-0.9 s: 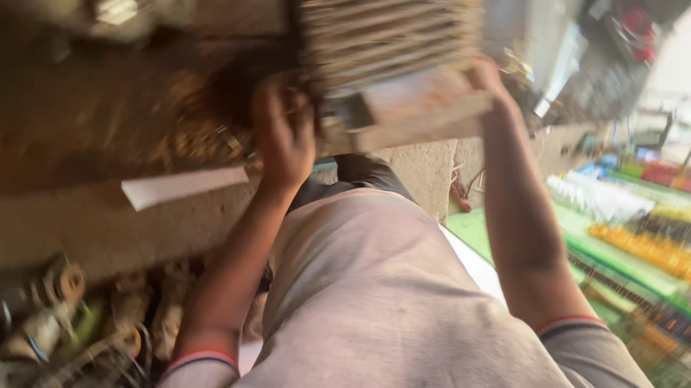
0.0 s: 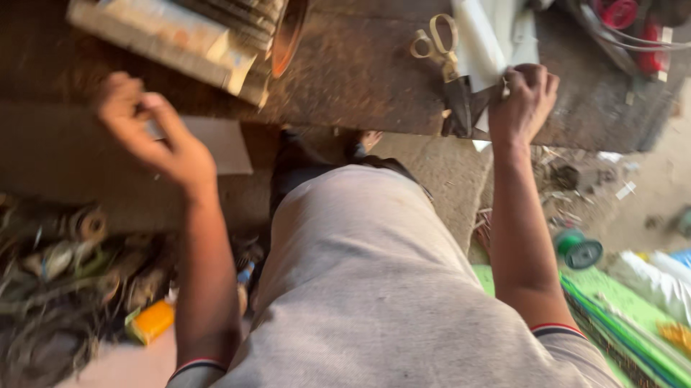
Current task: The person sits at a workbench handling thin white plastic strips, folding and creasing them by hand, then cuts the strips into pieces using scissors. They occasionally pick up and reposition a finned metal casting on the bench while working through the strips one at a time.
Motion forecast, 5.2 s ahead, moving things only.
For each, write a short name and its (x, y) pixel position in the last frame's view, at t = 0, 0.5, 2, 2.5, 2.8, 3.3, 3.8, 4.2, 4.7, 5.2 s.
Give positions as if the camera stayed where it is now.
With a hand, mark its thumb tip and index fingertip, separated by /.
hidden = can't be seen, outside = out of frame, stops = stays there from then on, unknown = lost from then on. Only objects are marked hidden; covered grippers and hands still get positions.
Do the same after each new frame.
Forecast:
white plastic strip: (482, 43) (396, 59) (339, 139) (345, 125) (367, 116) (337, 124) (342, 135) (352, 146) (393, 96) (359, 48)
brass-handled scissors: (449, 68) (449, 68) (449, 68) (449, 68) (449, 68) (449, 68) (449, 68) (449, 68) (449, 68) (429, 76)
left hand: (148, 94)/(133, 81) (375, 123)/(377, 105) (361, 109)/(353, 96) (347, 113)/(335, 86) (334, 129)/(340, 103) (347, 114)/(347, 103) (356, 113)/(358, 102) (367, 114)/(370, 107) (402, 80)/(396, 75) (379, 101)/(393, 80)
right hand: (504, 79)/(507, 72) (445, 77)/(444, 73) (369, 118)/(373, 107) (364, 111)/(367, 93) (396, 111)/(404, 99) (351, 131)/(353, 119) (370, 117)/(374, 111) (382, 119)/(385, 113) (412, 90)/(419, 78) (423, 84)/(430, 79)

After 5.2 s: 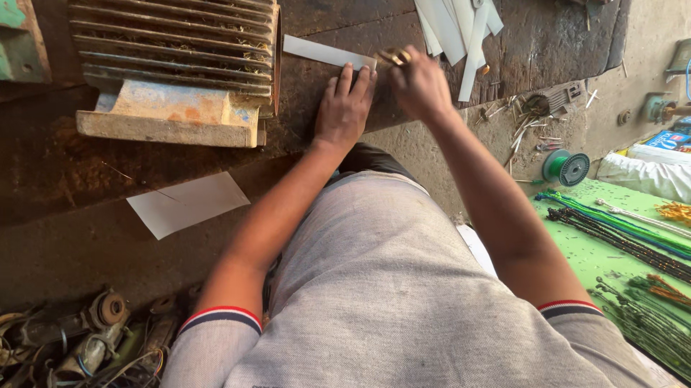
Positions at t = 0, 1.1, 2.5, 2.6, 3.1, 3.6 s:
white plastic strip: (329, 54) (342, 62) (325, 59) (327, 58) (322, 56) (340, 84)
brass-handled scissors: (402, 59) (401, 95) (384, 79) (384, 85) (410, 45) (426, 54)
left hand: (363, 97)/(370, 74) (380, 90)/(389, 92) (355, 112)/(364, 83) (357, 103)/(364, 83) (365, 70)/(373, 58) (316, 75)/(316, 70)
right hand: (397, 67)/(403, 61) (380, 69)/(376, 83) (380, 82)/(387, 74) (386, 86)/(387, 75) (397, 51)/(412, 27) (333, 93)/(331, 62)

